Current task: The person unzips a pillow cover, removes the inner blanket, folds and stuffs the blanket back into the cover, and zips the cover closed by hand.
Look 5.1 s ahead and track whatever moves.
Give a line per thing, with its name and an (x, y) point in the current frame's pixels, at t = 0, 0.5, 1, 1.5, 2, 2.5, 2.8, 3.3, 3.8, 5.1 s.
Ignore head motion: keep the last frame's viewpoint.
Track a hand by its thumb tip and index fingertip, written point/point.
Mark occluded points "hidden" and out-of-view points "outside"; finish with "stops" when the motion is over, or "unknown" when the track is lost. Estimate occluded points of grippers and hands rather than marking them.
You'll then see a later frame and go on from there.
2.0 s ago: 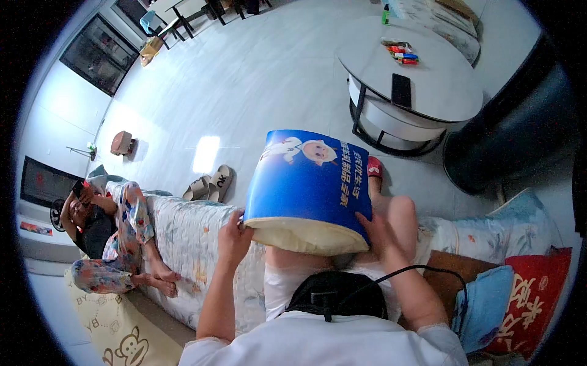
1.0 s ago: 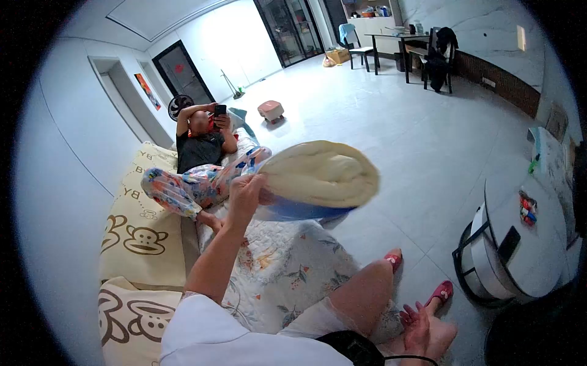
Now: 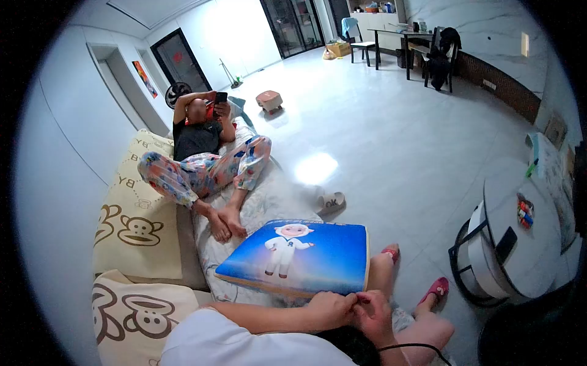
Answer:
blue zippered pillow with cream blanket filling: (301, 258) (302, 255) (308, 250) (358, 257) (363, 259) (370, 262) (379, 264) (386, 268) (416, 277) (443, 291)
left hand: (356, 315)/(353, 299) (345, 308)/(361, 291) (358, 284)/(374, 267) (393, 309)/(407, 289) (404, 308)/(415, 301) (417, 316)/(425, 302) (427, 318)/(435, 301) (421, 324)/(424, 315) (426, 330)/(425, 317) (429, 337)/(422, 330)
right hand: (357, 308)/(360, 295) (362, 297)/(365, 289) (374, 283)/(381, 289) (408, 299)/(417, 305) (436, 292)/(437, 299) (431, 307)/(437, 320) (446, 309)/(441, 320) (443, 318)/(441, 324) (446, 316)/(441, 319) (458, 324)/(452, 315)

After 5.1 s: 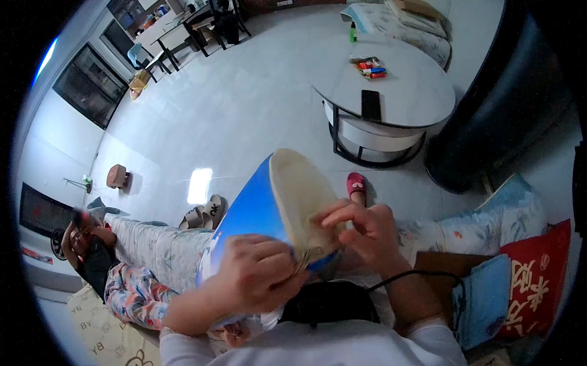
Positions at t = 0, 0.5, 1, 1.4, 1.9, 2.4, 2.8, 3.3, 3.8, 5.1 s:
blue zippered pillow with cream blanket filling: (271, 224) (216, 258) (309, 235) (308, 244) (325, 228) (302, 238) (304, 240) (313, 237) (315, 237) (329, 237)
left hand: (303, 274)/(278, 277) outside/(131, 335) (230, 244)/(238, 213) (255, 266)/(249, 216) (274, 229)/(270, 212) (124, 274)/(115, 256) (207, 316)/(208, 311) (228, 310)/(228, 301) (231, 293)/(229, 289) (227, 271)/(222, 260)
right hand: (331, 233)/(325, 225) (308, 317)/(263, 314) (300, 289)/(310, 280) (291, 281)/(278, 241) (292, 243)/(292, 232) (330, 216)/(325, 207) (333, 217)/(328, 200) (347, 219)/(345, 205) (350, 217)/(350, 204) (360, 230)/(362, 213)

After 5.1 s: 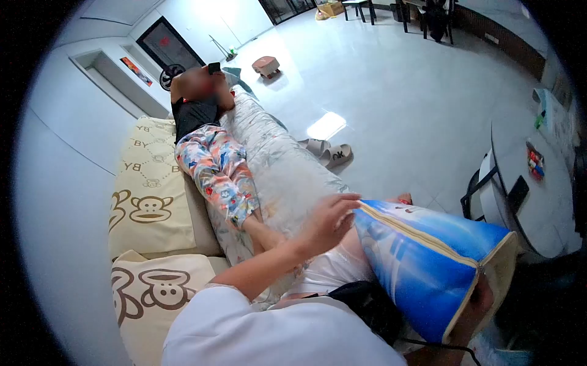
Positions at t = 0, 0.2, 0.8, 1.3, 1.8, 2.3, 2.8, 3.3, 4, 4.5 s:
blue zippered pillow with cream blanket filling: (436, 263) (435, 264) (433, 262) (432, 255) (459, 266) (485, 255) (503, 202) (519, 207) (448, 292) (441, 313)
left hand: (352, 217)/(359, 206) (309, 206)/(313, 196) (245, 207)/(227, 197) (308, 210)/(309, 189) (458, 290)/(483, 258) (492, 214)/(478, 187) (502, 184)/(495, 181) (526, 205)/(517, 195) (475, 353)/(492, 329) (465, 357)/(487, 313)
right hand: (460, 278)/(469, 267) (461, 280)/(471, 270) (463, 284)/(469, 277) (459, 282)/(463, 274) (480, 305)/(484, 292) (454, 363)/(469, 362) (463, 339)/(468, 333) (472, 322)/(476, 314) (486, 323)/(489, 313) (487, 337)/(515, 310)

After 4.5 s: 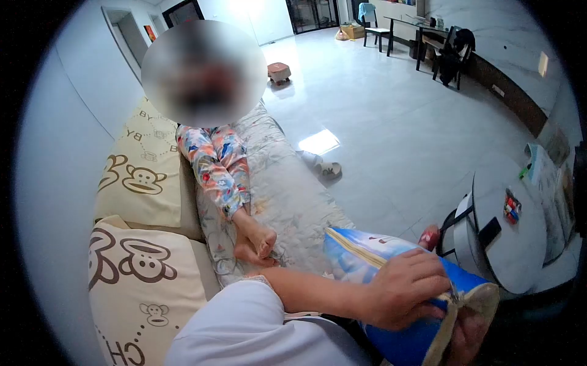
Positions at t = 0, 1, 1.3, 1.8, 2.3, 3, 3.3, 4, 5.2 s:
blue zippered pillow with cream blanket filling: (413, 295) (435, 277) (451, 272) (463, 274) (442, 270) (433, 268) (442, 266) (455, 269) (441, 268)
left hand: (437, 325)/(451, 289) (451, 271)/(462, 247) (452, 261)/(458, 234) (454, 257)/(459, 238) (440, 251)/(443, 235) (446, 247)/(440, 235) (433, 249)/(437, 239) (418, 244)/(424, 236) (424, 258)/(435, 234)
right hand: (452, 325)/(476, 305) (462, 272)/(464, 260) (459, 259)/(465, 251) (459, 258)/(467, 250) (442, 273)/(446, 249) (441, 263)/(447, 247) (436, 271)/(447, 252) (432, 268)/(441, 249) (431, 272)/(435, 260)

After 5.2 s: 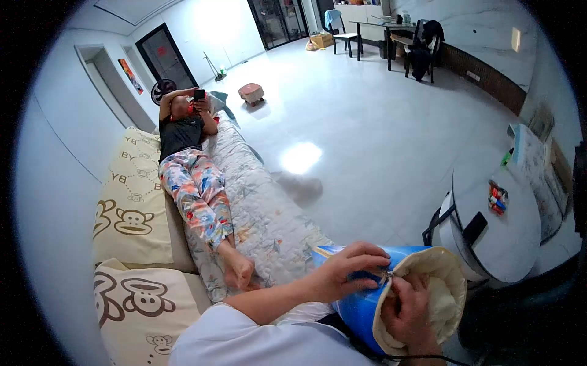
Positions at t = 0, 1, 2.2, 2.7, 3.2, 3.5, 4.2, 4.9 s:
blue zippered pillow with cream blanket filling: (394, 295) (406, 291) (396, 289) (399, 290) (402, 292) (402, 292) (402, 294) (408, 305)
left hand: (375, 286)/(386, 263) (389, 290)/(399, 267) (418, 322)/(418, 314) (420, 323)/(426, 309) (425, 328)/(432, 315) (425, 326)/(429, 318) (424, 329)/(429, 317) (450, 338)/(453, 327)
right hand: (385, 298)/(389, 287) (398, 298)/(397, 294) (413, 323)/(424, 320) (403, 336)/(430, 315) (423, 324)/(437, 311) (426, 325)/(433, 315) (435, 320)/(437, 321) (473, 326)/(468, 329)

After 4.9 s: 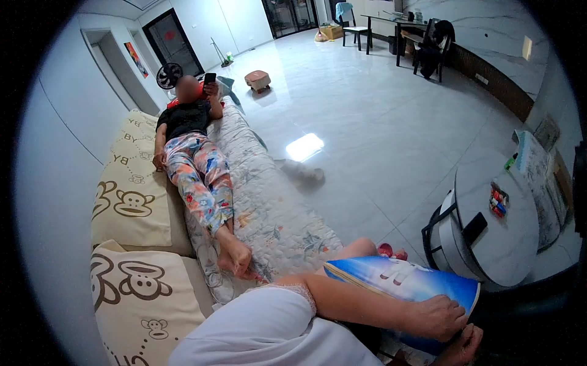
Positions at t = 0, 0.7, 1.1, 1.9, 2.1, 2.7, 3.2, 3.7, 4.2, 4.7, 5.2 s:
blue zippered pillow with cream blanket filling: (408, 297) (408, 294) (408, 294) (414, 285) (421, 272) (430, 264) (407, 273) (398, 271) (404, 280) (402, 283) (404, 286)
left hand: (448, 334)/(452, 323) (437, 335)/(442, 325) (441, 331)/(441, 322) (415, 287)/(397, 284) (393, 271)/(376, 270) (396, 258)/(393, 249) (387, 277)/(390, 256) (381, 265)/(383, 257) (395, 271)/(396, 260) (405, 282)/(406, 272) (420, 285)/(422, 281)
right hand: (471, 323)/(466, 326) (460, 330)/(459, 329) (466, 322)/(460, 325) (419, 328)/(437, 290) (400, 318)/(409, 284) (400, 280)/(407, 265) (401, 284)/(397, 276) (384, 274)/(394, 272) (398, 271)/(406, 270) (412, 282)/(424, 285) (438, 282)/(446, 286)

